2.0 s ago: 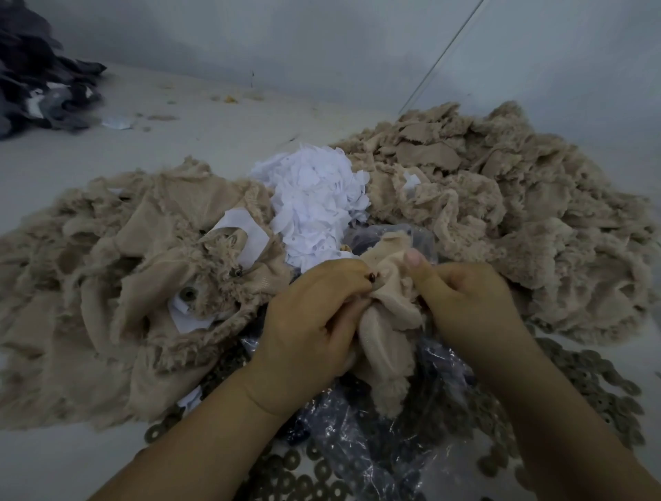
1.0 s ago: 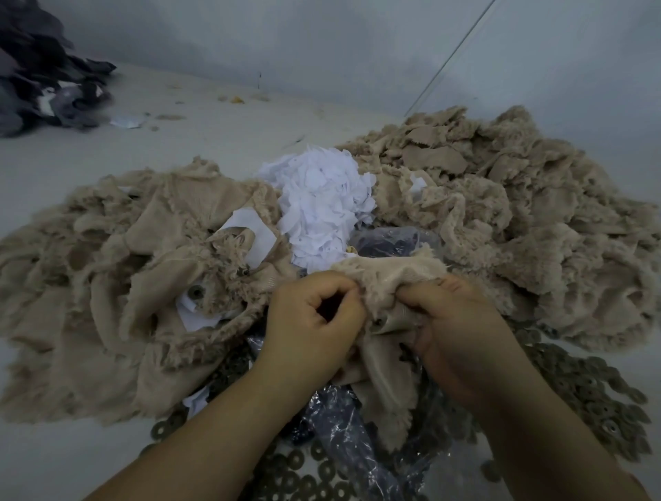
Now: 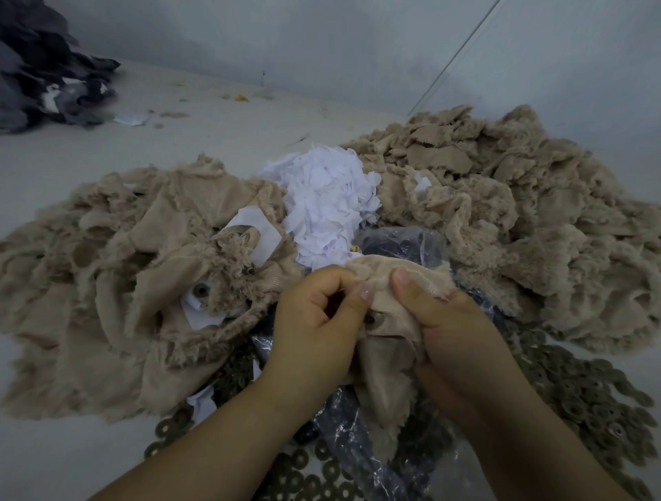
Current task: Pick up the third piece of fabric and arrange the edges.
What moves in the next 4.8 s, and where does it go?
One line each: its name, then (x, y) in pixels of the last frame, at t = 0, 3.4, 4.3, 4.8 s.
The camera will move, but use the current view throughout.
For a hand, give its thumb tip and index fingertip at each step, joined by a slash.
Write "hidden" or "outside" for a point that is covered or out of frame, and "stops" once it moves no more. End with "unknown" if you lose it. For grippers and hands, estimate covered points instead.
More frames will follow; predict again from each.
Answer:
beige plush fabric piece: (390, 339) (371, 325) (390, 332) (384, 338)
left hand: (369, 284)/(367, 308) (344, 260)/(355, 272) (377, 292)/(375, 292) (376, 290)/(367, 299)
right hand: (390, 274)/(360, 276) (384, 330)/(376, 350) (383, 298)/(380, 282) (393, 268)/(371, 284)

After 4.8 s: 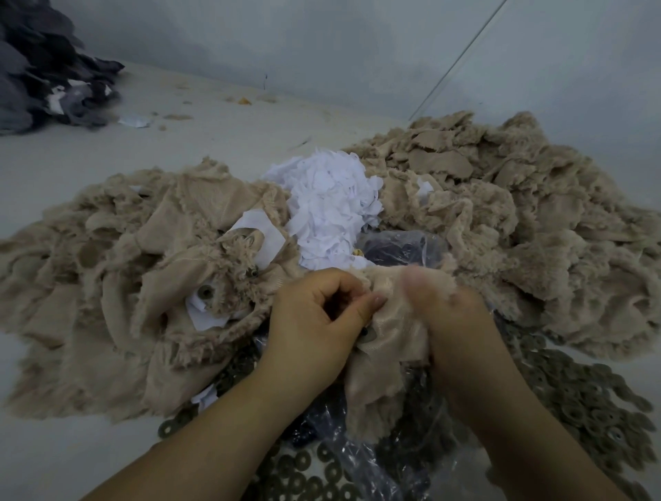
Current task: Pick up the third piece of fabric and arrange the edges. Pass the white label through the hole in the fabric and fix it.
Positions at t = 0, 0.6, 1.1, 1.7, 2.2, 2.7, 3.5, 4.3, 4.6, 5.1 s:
beige plush fabric piece: (386, 341) (390, 351) (388, 351) (380, 346) (374, 355) (379, 366) (380, 356) (380, 364) (381, 375) (389, 375)
white fabric label: hidden hidden hidden hidden hidden hidden (400, 276) (371, 249) (398, 279) (399, 324)
left hand: (379, 293)/(370, 302) (376, 294)/(372, 314) (372, 308)/(376, 307) (346, 253)/(351, 254) (357, 247)/(374, 249) (395, 278)/(398, 279) (313, 273)/(329, 280) (364, 234)/(365, 248) (395, 255)/(409, 256) (363, 335)/(396, 340)
right hand: (396, 271)/(374, 287) (391, 286)/(383, 312) (386, 295)/(377, 291) (393, 292)/(438, 238) (376, 307)/(396, 239) (378, 297)/(378, 277) (390, 297)/(401, 312) (384, 302)/(385, 294) (381, 311)/(376, 308) (390, 306)/(392, 300)

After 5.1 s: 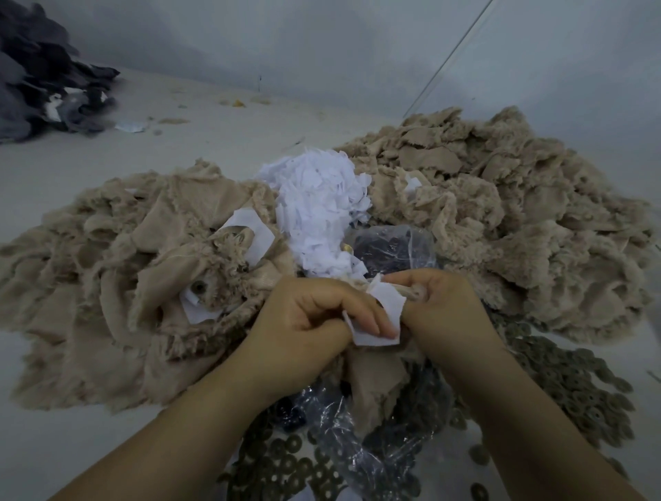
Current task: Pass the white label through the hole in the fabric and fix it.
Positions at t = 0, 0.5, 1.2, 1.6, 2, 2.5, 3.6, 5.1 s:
beige plush fabric piece: (374, 362) (376, 369) (368, 366) (370, 364) (370, 366) (369, 364) (373, 383) (368, 358)
white fabric label: (380, 312) (372, 311) (353, 329) (355, 325) (359, 322) (362, 320) (425, 377) (395, 327)
left hand: (347, 323)/(377, 326) (365, 305)/(378, 275) (368, 298)/(369, 296) (354, 301)/(352, 293) (356, 300)/(366, 284) (341, 283)/(338, 295) (391, 338)/(398, 334) (371, 291)/(372, 294)
right hand: (375, 297)/(376, 291) (368, 290)/(368, 292) (369, 301)/(362, 303) (371, 298)/(365, 297) (372, 297)/(365, 297) (381, 293)/(371, 296) (369, 291)/(370, 278) (375, 283)/(368, 284)

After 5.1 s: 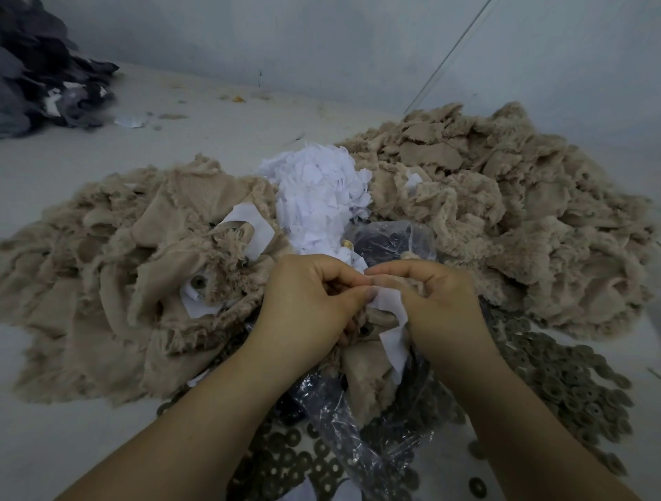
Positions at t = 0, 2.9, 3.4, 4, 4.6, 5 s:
beige plush fabric piece: (368, 353) (387, 364) (378, 367) (373, 360) (371, 357) (374, 316)
white fabric label: (395, 322) (409, 352) (405, 361) (414, 366) (396, 371) (409, 287)
small black plastic stud: hidden (384, 312) hidden hidden hidden (340, 256)
left hand: (371, 286)/(372, 289) (367, 313)/(382, 311) (369, 307)/(370, 300) (352, 301)/(354, 275) (343, 299)/(348, 297) (328, 270)/(333, 265)
right hand: (375, 279)/(368, 279) (438, 336)/(423, 344) (383, 290)/(378, 280) (375, 297)/(366, 279) (366, 296)/(358, 283) (417, 255)/(431, 301)

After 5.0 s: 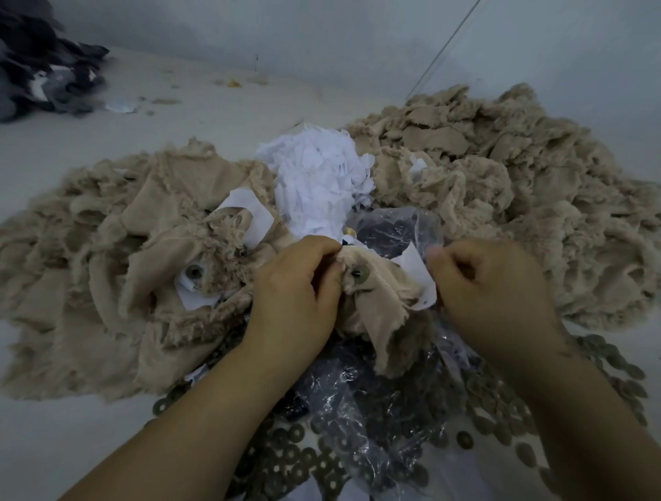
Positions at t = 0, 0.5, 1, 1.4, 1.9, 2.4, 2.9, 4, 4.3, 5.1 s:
beige plush fabric piece: (380, 306) (378, 314) (378, 316) (375, 318) (375, 328) (379, 308) (381, 314) (366, 324) (369, 337) (363, 350)
white fabric label: (417, 275) (410, 265) (408, 295) (404, 278) (364, 293) (385, 265) (385, 262) (367, 242) (359, 249) (366, 269)
left hand: (331, 258)/(337, 253) (326, 263)/(333, 255) (327, 259)/(342, 250) (320, 259)/(334, 253) (320, 261)/(327, 260) (371, 258)/(353, 276) (360, 275)/(366, 275) (359, 246)/(359, 245) (354, 255)/(359, 258) (369, 283)/(366, 276)
right hand: (426, 241)/(441, 290) (414, 248)/(410, 289) (398, 242)/(422, 290) (403, 261)/(407, 299) (360, 296)/(363, 300) (391, 255)/(395, 272) (374, 292)/(389, 260) (381, 263)/(342, 256) (368, 271)/(331, 275) (365, 279)/(336, 285)

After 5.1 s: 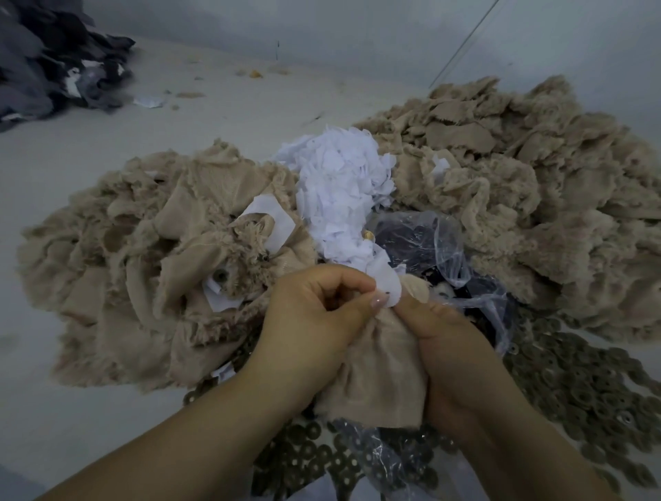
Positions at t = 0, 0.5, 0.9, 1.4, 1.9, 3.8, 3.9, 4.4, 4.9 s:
beige plush fabric piece: (378, 359) (379, 351) (375, 350) (382, 344) (385, 349) (360, 319) (358, 318) (360, 316) (371, 323)
white fabric label: (384, 281) (376, 266) (367, 263) (365, 274) (378, 281) (346, 262) (345, 261) (349, 260) (368, 262)
left hand: (386, 295)/(384, 289) (376, 287)/(373, 285) (365, 284)/(365, 285) (352, 291)/(355, 289) (373, 301)/(360, 307) (342, 281)/(333, 290) (342, 282)/(331, 288) (345, 277)/(331, 289) (369, 293)/(344, 297)
right hand: (382, 291)/(354, 293) (385, 286)/(347, 299) (382, 291)/(346, 300) (387, 288)/(353, 288) (367, 305)/(348, 305) (392, 410)/(392, 373) (386, 371)/(375, 340) (376, 334)/(381, 353) (387, 305)/(381, 305)

